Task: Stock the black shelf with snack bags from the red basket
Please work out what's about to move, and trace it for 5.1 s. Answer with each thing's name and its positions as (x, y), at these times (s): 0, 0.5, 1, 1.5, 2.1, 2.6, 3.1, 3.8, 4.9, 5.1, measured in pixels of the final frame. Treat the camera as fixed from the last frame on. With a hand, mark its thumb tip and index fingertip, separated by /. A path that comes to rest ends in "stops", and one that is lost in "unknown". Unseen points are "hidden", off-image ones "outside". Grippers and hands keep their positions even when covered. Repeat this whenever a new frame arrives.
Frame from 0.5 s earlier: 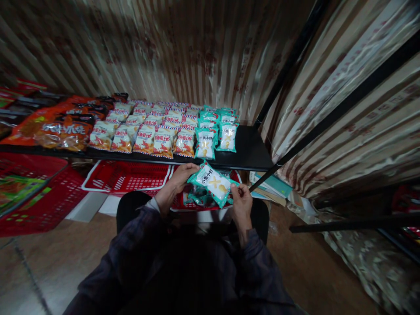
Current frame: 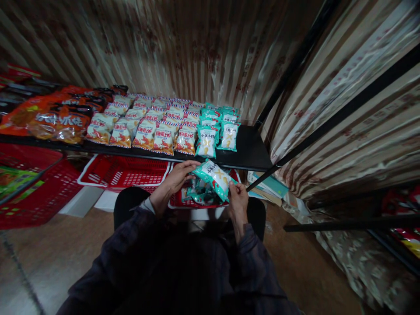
teal and white snack bag: (215, 180) (216, 180) (217, 180) (214, 177) (206, 181) (206, 182) (207, 180) (206, 178) (213, 184) (212, 184)
left hand: (199, 167)/(200, 165) (200, 167)/(200, 165) (201, 170)/(200, 164) (201, 171)/(199, 167) (194, 155)/(201, 159) (200, 161)/(198, 163) (197, 158)/(193, 163) (195, 158)/(191, 161) (207, 163)/(202, 165) (208, 164)/(203, 166)
right hand: (231, 181)/(233, 187) (232, 181)/(234, 187) (234, 181)/(236, 185) (229, 190)/(230, 191) (212, 204)/(202, 205) (208, 201)/(200, 203) (212, 201)/(203, 202) (218, 188)/(219, 192) (234, 186)/(228, 194) (232, 187)/(230, 187)

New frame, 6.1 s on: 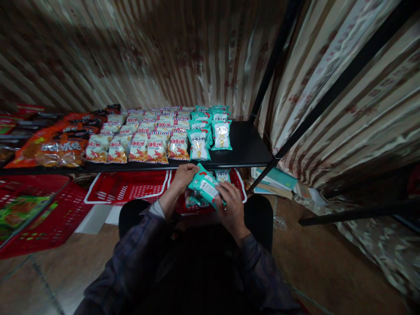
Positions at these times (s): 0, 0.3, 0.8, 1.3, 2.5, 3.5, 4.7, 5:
teal and white snack bag: (207, 186) (204, 186) (207, 186) (208, 186) (216, 171) (225, 142) stops
left hand: (202, 168)/(199, 171) (202, 168)/(198, 172) (201, 164)/(199, 172) (202, 171)/(201, 174) (216, 167)/(210, 158) (221, 142)/(213, 132) stops
right hand: (218, 197)/(213, 186) (206, 203)/(207, 184) (211, 198)/(214, 180) (214, 191)/(215, 180) (223, 183)/(224, 179) (228, 154)/(229, 150) (227, 146)/(231, 139) (226, 142)/(228, 136)

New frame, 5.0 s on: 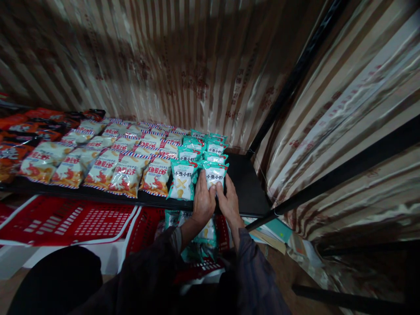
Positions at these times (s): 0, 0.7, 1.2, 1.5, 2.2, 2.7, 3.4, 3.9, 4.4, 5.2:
left hand: (214, 185)/(205, 170) (215, 185)/(207, 171) (214, 185)/(206, 171) (214, 187)/(206, 171) (216, 191)/(207, 174) (215, 193)/(209, 176) (215, 198)/(210, 181) (215, 191)/(211, 175) stops

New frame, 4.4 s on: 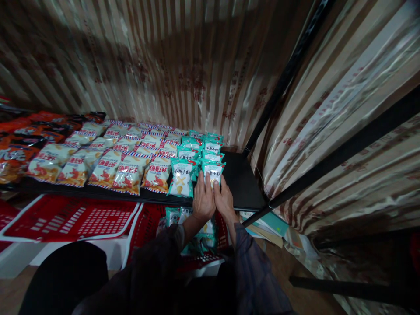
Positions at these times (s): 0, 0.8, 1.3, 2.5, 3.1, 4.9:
teal and white snack bag: (213, 176) (212, 176) (211, 178) (207, 185) (209, 178) (210, 180)
left hand: (214, 188)/(208, 174) (212, 189)/(208, 174) (212, 198)/(211, 182) (204, 213)/(207, 195) (208, 202)/(208, 187) unknown
right hand: (216, 181)/(218, 174) (218, 182)/(222, 175) (219, 187)/(224, 178) (213, 199)/(217, 188) (213, 196)/(217, 185) (191, 231)/(195, 222)

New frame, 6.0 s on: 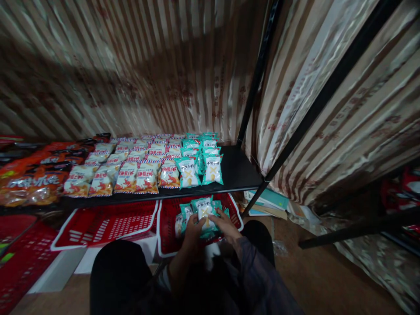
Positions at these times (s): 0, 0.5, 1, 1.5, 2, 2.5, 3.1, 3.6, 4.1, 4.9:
teal and white snack bag: (205, 214) (202, 219) (201, 217) (202, 214) (205, 210) (201, 201) (198, 201) (201, 196) (198, 195) (195, 201)
left hand: (205, 216)/(201, 214) (205, 209)/(199, 205) (200, 200)/(197, 197) (198, 193)/(197, 194) (197, 189)/(195, 196) (192, 181)/(188, 191) (185, 178)/(183, 185) (199, 197)/(198, 194) (193, 195)/(185, 186) (193, 192)/(195, 193)
right hand: (210, 215)/(210, 211) (212, 214)/(211, 207) (207, 196)/(207, 197) (210, 190)/(209, 194) (215, 193)/(213, 190) (212, 206)/(213, 200) (205, 214)/(211, 211) (207, 208)/(213, 203) (205, 208)/(211, 203) (209, 223)/(196, 209)

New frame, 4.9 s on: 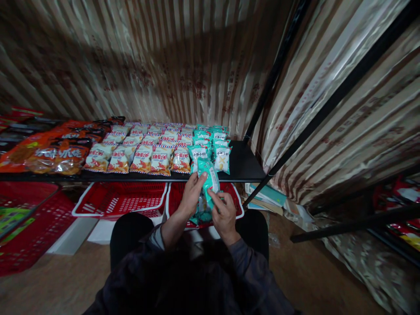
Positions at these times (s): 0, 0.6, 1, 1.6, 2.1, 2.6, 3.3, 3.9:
teal and white snack bag: (209, 180) (205, 184) (207, 187) (210, 185) (209, 188) (209, 184) (208, 183) (211, 197)
left hand: (208, 174)/(208, 176) (198, 170)/(198, 173) (204, 173)/(202, 174) (209, 173)/(206, 172) (211, 180)/(204, 175) (211, 186)/(206, 178) (206, 187)/(204, 182) (203, 179)/(201, 182)
right hand: (217, 203)/(207, 190) (217, 206)/(217, 192) (224, 197)/(222, 196) (222, 198)/(224, 196) (221, 199)/(223, 195) (222, 197)/(224, 193) (222, 193)/(226, 187) (230, 195)/(232, 182)

